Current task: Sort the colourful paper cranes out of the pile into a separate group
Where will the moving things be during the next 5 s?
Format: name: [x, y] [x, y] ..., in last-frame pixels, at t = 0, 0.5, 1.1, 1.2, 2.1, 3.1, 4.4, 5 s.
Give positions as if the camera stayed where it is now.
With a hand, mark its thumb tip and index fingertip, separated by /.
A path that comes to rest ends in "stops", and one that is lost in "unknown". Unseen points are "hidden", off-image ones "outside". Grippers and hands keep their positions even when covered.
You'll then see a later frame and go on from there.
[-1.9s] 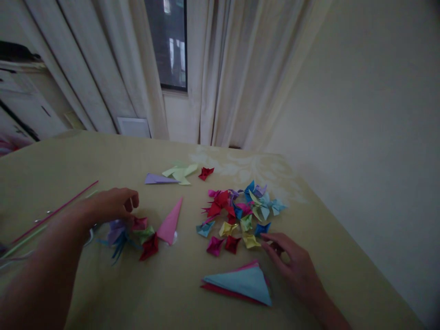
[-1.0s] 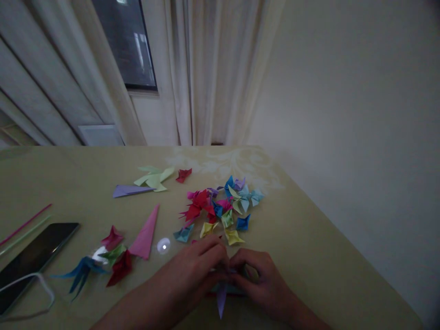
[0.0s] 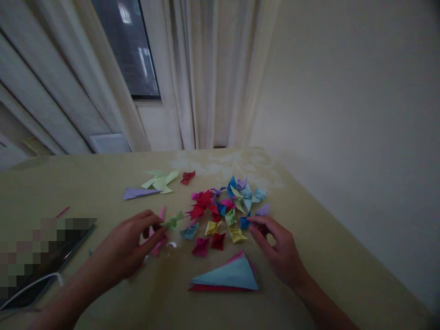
green origami star: [173, 222] [230, 238] [220, 251] stops
pink origami star: [123, 240] [123, 240] [123, 240] [163, 244] [208, 252] stops
pink paper plane: [158, 234] [158, 234] [158, 234] [158, 234] [158, 234] [155, 238] [219, 251] [224, 269]
left hand: [164, 230]/[162, 236] [174, 240]/[177, 229] [162, 230]/[160, 233] [166, 231]/[165, 234] [139, 250]/[142, 247] [162, 219]/[159, 215] [221, 242]/[217, 245] [210, 277]/[213, 269]
right hand: [252, 227]/[247, 218] [237, 242]/[236, 244] [231, 246]/[226, 246] [230, 247]/[225, 247] [230, 250]/[225, 251] [231, 247]/[226, 249] [231, 259]/[226, 248] [232, 263]/[229, 266]

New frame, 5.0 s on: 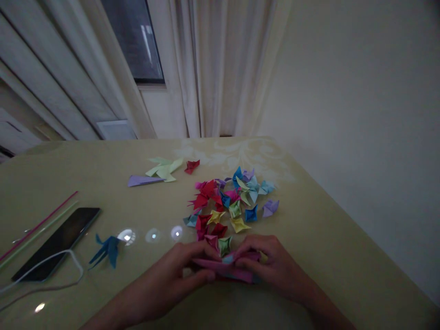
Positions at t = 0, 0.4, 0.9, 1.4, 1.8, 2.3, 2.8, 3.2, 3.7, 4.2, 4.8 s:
pink paper plane: [227, 267] [227, 270] [227, 282] [222, 269] stops
blue paper crane: [108, 249] [110, 253] [218, 184] [227, 197] stops
lavender paper plane: [142, 181] [142, 181] [142, 181] [145, 181] [143, 207] [204, 194] [218, 194] [222, 198] [218, 189] [221, 200] [218, 269]
pale green paper pinwheel: [165, 169] [165, 169] [165, 169] [165, 169] [165, 169] [165, 169] [168, 170] [176, 186] [166, 182] [166, 182] [173, 191]
left hand: [212, 269]/[215, 261] [121, 247]/[126, 237] [206, 197]/[208, 173] [156, 182]/[159, 183] [161, 195]/[157, 195] [200, 179]/[202, 176] [171, 181]/[170, 173] [169, 200]/[171, 193] [221, 201]/[221, 205] [219, 199]/[224, 204] [169, 186]/[170, 179]
right hand: [235, 257]/[232, 259] [234, 261]/[232, 259] [234, 253]/[234, 255] [235, 244]/[233, 249] [234, 239]/[231, 241] [202, 203]/[202, 184] [219, 202]/[224, 200] [227, 191]/[226, 169] [220, 187]/[222, 183] [215, 206]/[211, 181] [220, 268]/[223, 262]

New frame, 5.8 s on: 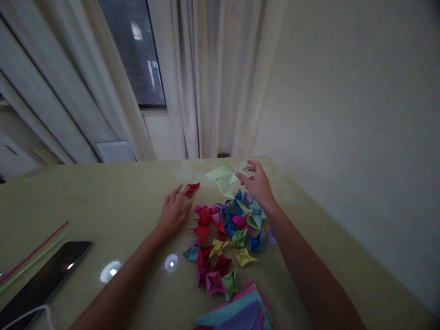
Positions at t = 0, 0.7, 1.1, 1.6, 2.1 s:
pale green paper pinwheel: [223, 177] [219, 193] stops
red origami star: [192, 190] [192, 190] [192, 190] [197, 182] [248, 198]
left hand: [189, 202]/[190, 188] [191, 198]/[189, 197] [195, 190]/[189, 177] [197, 182]/[194, 184] [235, 205]/[227, 193]
right hand: [237, 171]/[246, 161] [224, 195]/[224, 189] [225, 191]/[224, 187] [225, 193]/[224, 189] [237, 188]/[237, 189]

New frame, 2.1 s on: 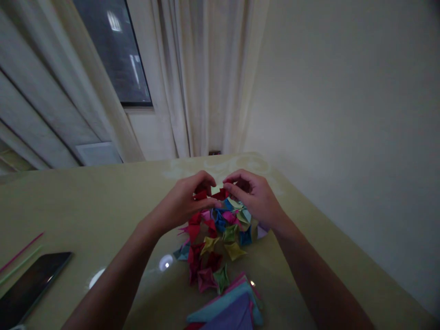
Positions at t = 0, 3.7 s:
left hand: [222, 202]/[214, 190] [217, 227]/[219, 227]

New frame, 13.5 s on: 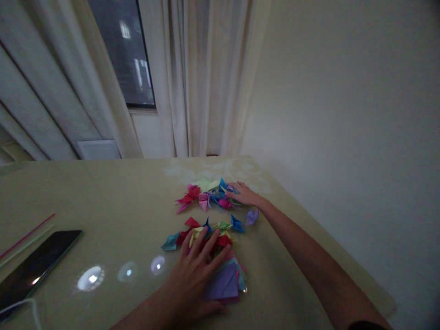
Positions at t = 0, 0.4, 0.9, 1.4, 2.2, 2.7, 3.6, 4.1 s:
lavender paper plane: [223, 282] [227, 223] [201, 215] [168, 195] hidden hidden hidden hidden
light blue paper plane: [240, 275] [223, 256] [221, 276] stops
pale green paper plane: hidden hidden [218, 238] [184, 259] stops
left hand: [224, 315]/[231, 247] [228, 233]/[232, 213] [208, 236]/[202, 201] [184, 196]/[182, 177] [183, 198]/[185, 189] [212, 209]/[212, 188] [211, 215]/[219, 192] [183, 215]/[182, 186]
right hand: [226, 195]/[227, 187] [216, 204]/[210, 201] [220, 234]/[213, 202] [229, 213]/[224, 183] [222, 210]/[219, 181] [204, 206]/[201, 192] [209, 212]/[208, 194] [220, 210]/[217, 177]

